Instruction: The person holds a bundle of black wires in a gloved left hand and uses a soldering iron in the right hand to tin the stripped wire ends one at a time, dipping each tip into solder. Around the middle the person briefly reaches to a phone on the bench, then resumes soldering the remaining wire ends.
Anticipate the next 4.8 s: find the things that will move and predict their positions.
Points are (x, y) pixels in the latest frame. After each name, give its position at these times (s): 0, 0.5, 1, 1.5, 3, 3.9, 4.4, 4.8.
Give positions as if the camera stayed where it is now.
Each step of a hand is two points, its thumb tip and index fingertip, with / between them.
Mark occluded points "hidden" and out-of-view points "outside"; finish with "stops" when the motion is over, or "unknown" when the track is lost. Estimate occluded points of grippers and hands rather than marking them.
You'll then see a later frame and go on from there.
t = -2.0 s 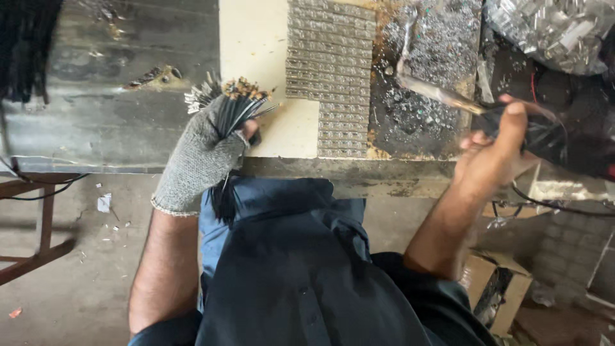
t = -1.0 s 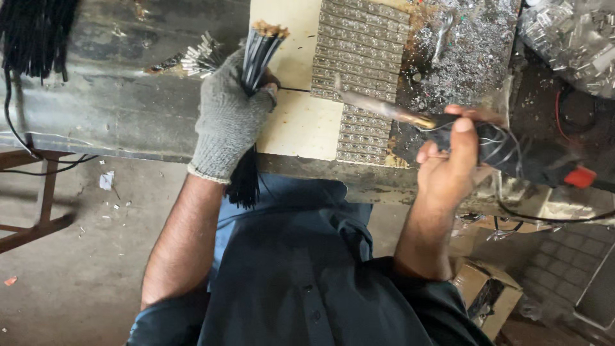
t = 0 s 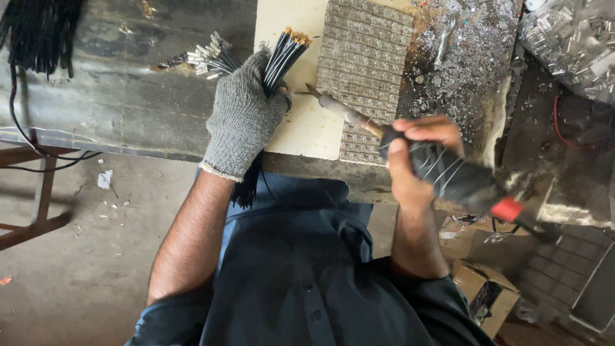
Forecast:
bundle of black wires: (264, 108) (240, 100) (251, 115) (264, 111) (274, 108) (258, 121) (278, 111) (285, 114)
soldering iron with black wrapped handle and red band: (413, 154) (504, 147) (520, 125) (491, 151) (464, 157) (519, 125) (482, 154) (451, 141)
left hand: (285, 90)/(269, 55) (261, 93)/(265, 78) (280, 104)/(279, 81) (289, 97)/(290, 87) (293, 95)/(274, 51) (284, 107)/(284, 91) (306, 97)/(299, 74) (310, 100)/(294, 62)
right hand: (395, 136)/(415, 132) (520, 141)/(532, 135) (519, 112)/(530, 108) (500, 140)/(512, 136) (481, 152)/(484, 142) (523, 107)/(536, 107) (491, 143)/(498, 138) (456, 130)/(462, 123)

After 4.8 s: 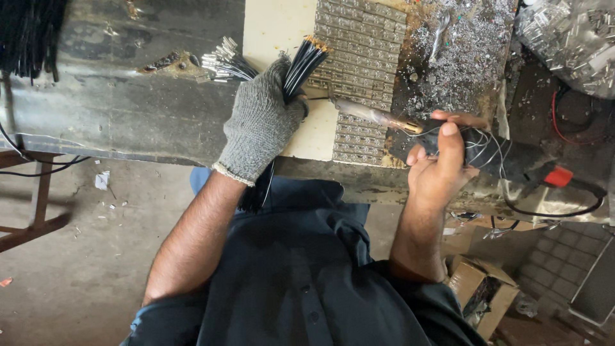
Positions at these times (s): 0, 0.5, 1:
soldering iron with black wrapped handle and red band: (447, 139) (441, 141) (483, 158)
right hand: (451, 128)/(457, 121) (430, 128)/(447, 126) (509, 152)/(500, 140)

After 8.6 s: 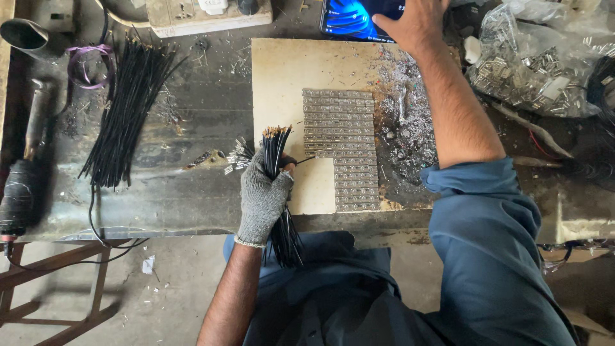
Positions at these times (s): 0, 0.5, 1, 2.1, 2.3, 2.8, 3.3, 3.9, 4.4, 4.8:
bundle of black wires: (275, 187) (274, 186) (265, 182) (180, 189) (243, 195) (257, 191) stops
soldering iron with black wrapped handle and red band: (591, 167) (591, 167) (591, 167) (591, 167) (591, 167) (589, 169) outside (529, 172) (497, 164) (510, 142)
left hand: (292, 168)/(287, 159) (291, 167)/(286, 159) (283, 163)/(277, 155) (208, 173)/(204, 165) (261, 175)/(264, 172) (278, 174)/(275, 167) (277, 177)/(276, 171) stops

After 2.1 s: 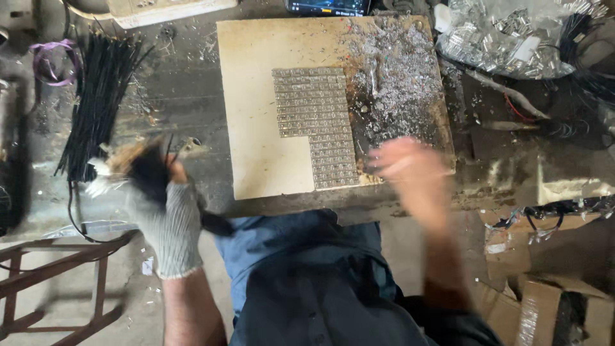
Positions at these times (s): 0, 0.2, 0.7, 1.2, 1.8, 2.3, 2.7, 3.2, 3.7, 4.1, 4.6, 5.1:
bundle of black wires: (159, 183) (226, 186) (241, 181) stops
soldering iron with black wrapped handle and red band: (565, 131) (565, 131) (565, 129) (589, 119) (486, 124) (455, 120) (469, 99) (471, 92) (469, 91) (470, 91) (468, 90) (468, 95)
left hand: (186, 164)/(182, 157) (243, 164)/(245, 161) (261, 162)/(257, 155) (260, 166)/(258, 159) (261, 168)/(257, 161) (263, 167)/(260, 162) (262, 169)/(259, 161) (257, 173)/(257, 161) (257, 174)/(258, 163) (258, 173)/(257, 162) (262, 171)/(258, 164) (262, 170)/(258, 163)
right hand: (423, 173)/(395, 176) (582, 119)/(577, 140) (588, 105)/(564, 124) outside/(586, 119) (515, 137)/(500, 125) (457, 119)/(467, 114) (475, 99)/(488, 90) (474, 94)/(482, 87) (469, 94)/(478, 88) (469, 92)/(478, 85) (473, 90)/(477, 83) (473, 95)/(476, 90)

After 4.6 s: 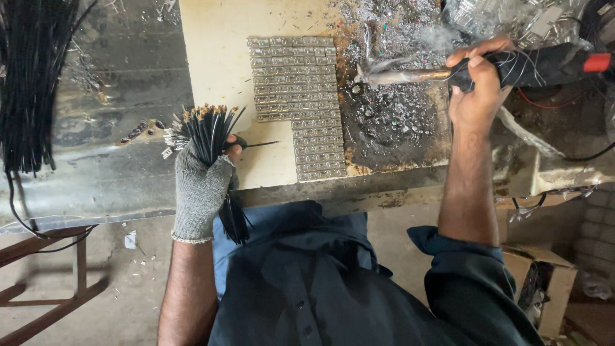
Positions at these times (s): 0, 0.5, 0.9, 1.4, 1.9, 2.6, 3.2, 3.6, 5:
soldering iron with black wrapped handle and red band: (479, 72) (480, 80) (475, 86) (480, 89) (483, 93) (459, 94) (467, 100) (451, 83) (461, 87)
right hand: (478, 62)/(482, 54) (478, 69)/(482, 62) (471, 75)/(477, 67) (476, 80)/(485, 72) (483, 81)/(489, 74) (444, 81)/(458, 75) (458, 85)/(475, 76) (438, 71)/(452, 64) (453, 73)/(465, 66)

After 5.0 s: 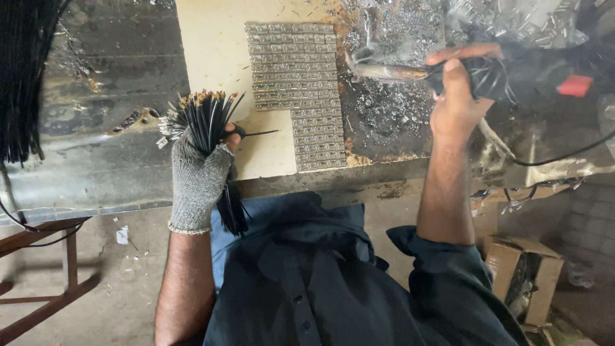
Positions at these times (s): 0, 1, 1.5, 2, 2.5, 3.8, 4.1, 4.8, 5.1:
bundle of black wires: (210, 154) (212, 155) (212, 154) (211, 155) (220, 155) (232, 136) (231, 134) (208, 139) (192, 154)
soldering iron with black wrapped handle and red band: (459, 78) (453, 82) (465, 92) (470, 92) (482, 95) (357, 154) (339, 172) (450, 140) (482, 122)
left hand: (235, 140)/(231, 130) (232, 144)/(231, 130) (235, 143)/(232, 131) (237, 141)/(232, 132) (242, 142)/(236, 130) (239, 117)/(217, 89) (241, 115)/(216, 90) (217, 126)/(216, 110) (211, 142)/(203, 115)
right hand: (452, 63)/(464, 57) (444, 71)/(456, 65) (459, 83)/(489, 59) (466, 78)/(478, 71) (488, 84)/(506, 68) (346, 154)/(359, 140) (331, 169)/(341, 164) (428, 135)/(460, 134) (488, 108)/(502, 98)

